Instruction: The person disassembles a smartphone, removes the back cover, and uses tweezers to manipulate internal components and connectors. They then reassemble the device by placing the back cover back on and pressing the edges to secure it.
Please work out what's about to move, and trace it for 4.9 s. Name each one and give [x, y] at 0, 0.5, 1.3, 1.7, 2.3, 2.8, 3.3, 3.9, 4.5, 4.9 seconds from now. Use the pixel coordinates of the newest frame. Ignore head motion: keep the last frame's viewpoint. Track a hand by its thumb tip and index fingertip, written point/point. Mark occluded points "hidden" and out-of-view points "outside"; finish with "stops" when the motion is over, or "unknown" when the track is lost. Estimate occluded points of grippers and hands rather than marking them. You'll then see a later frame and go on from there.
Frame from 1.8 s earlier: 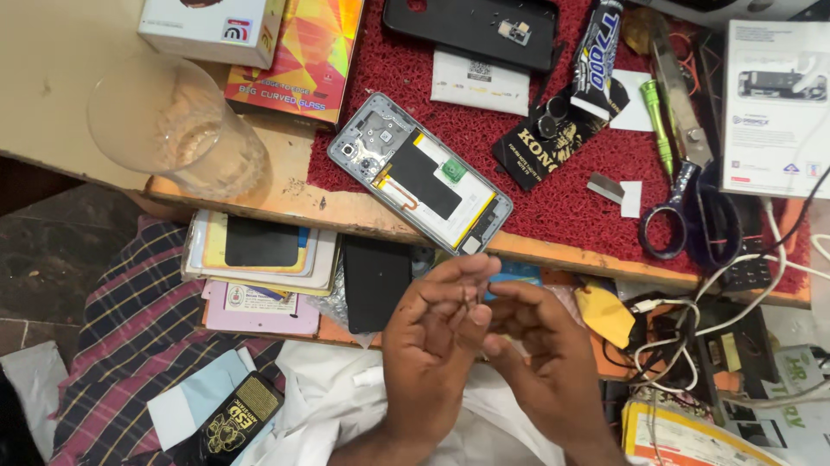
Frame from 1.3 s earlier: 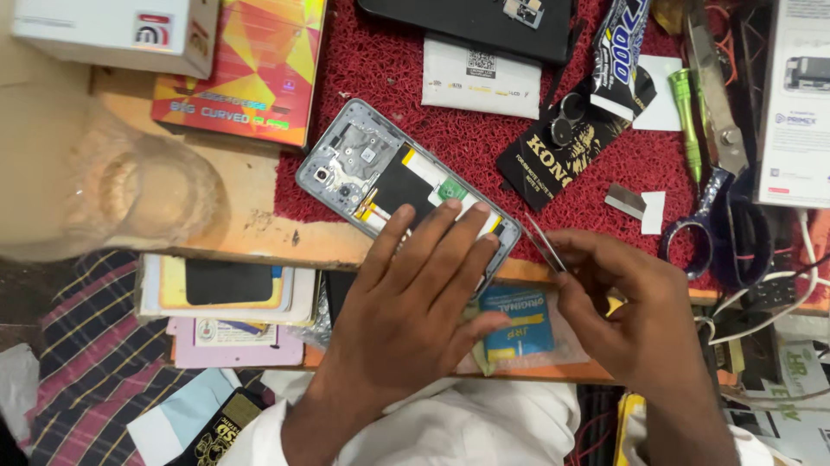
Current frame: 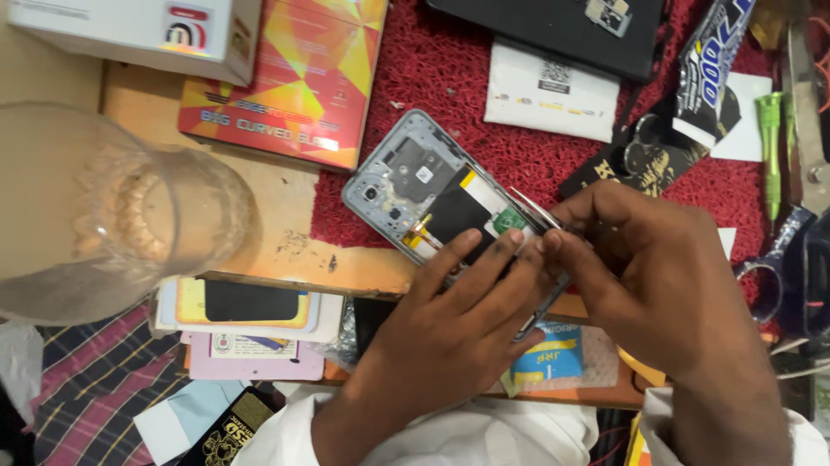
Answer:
metal tweezers: [539, 214] [511, 175] [510, 149] [494, 133] [633, 242] [618, 259] [592, 293] [611, 287] [595, 275] [610, 278]
smartphone with exposed internals: [455, 220] [463, 216] [472, 214] [471, 213] [467, 219] [473, 209] stops
left hand: [540, 336]/[539, 268] [540, 334]/[543, 266] [531, 328]/[551, 266] [533, 331]/[554, 265] [513, 359]/[539, 277] [519, 353]/[538, 272] [518, 354]/[536, 272] [522, 353]/[534, 274] stops
right hand: [557, 242]/[547, 237] [529, 201]/[527, 201] [524, 177]/[530, 173] [502, 160]/[516, 154] [690, 267]/[662, 228] [634, 299]/[610, 256] [617, 319]/[594, 282] [624, 304]/[610, 273] [605, 282]/[596, 262] [608, 296]/[612, 260]

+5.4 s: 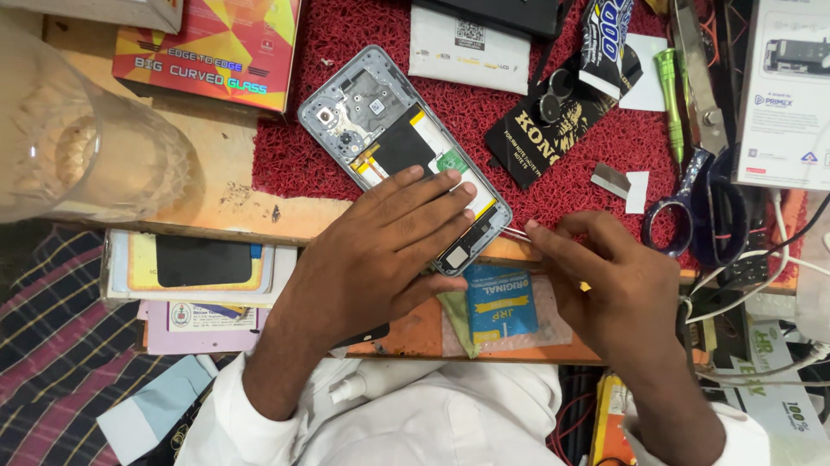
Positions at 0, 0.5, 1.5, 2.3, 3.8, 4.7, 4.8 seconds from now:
metal tweezers: [524, 236] [522, 238] [516, 239] [513, 232] [516, 239] [543, 242] [542, 243]
right hand: [544, 257]/[530, 228] [547, 260]/[535, 230] [512, 244]/[520, 231] [513, 238]/[518, 227] [517, 248]/[517, 229] [520, 238]/[526, 218] [521, 237]/[524, 214]

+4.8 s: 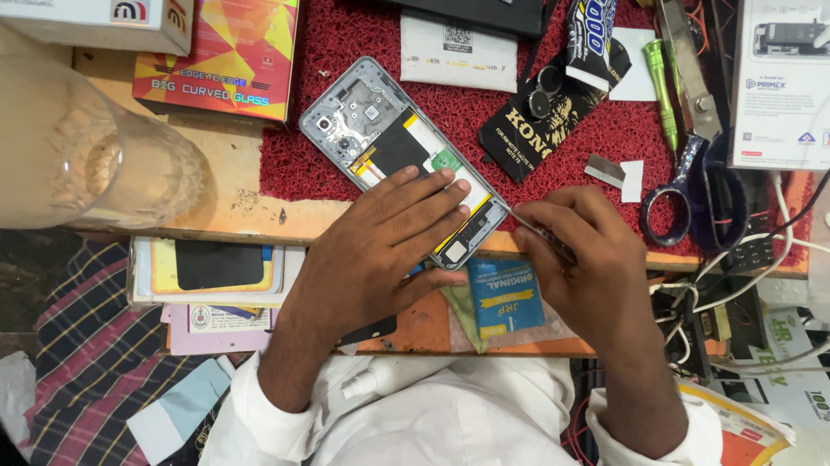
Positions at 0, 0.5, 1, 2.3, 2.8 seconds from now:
metal tweezers: [541, 234] [521, 214] [514, 208] [508, 205] [506, 208]
right hand: [520, 230]/[522, 207] [521, 228]/[520, 207] [526, 231]/[526, 202] [526, 224]/[514, 191] [519, 221]/[513, 198]

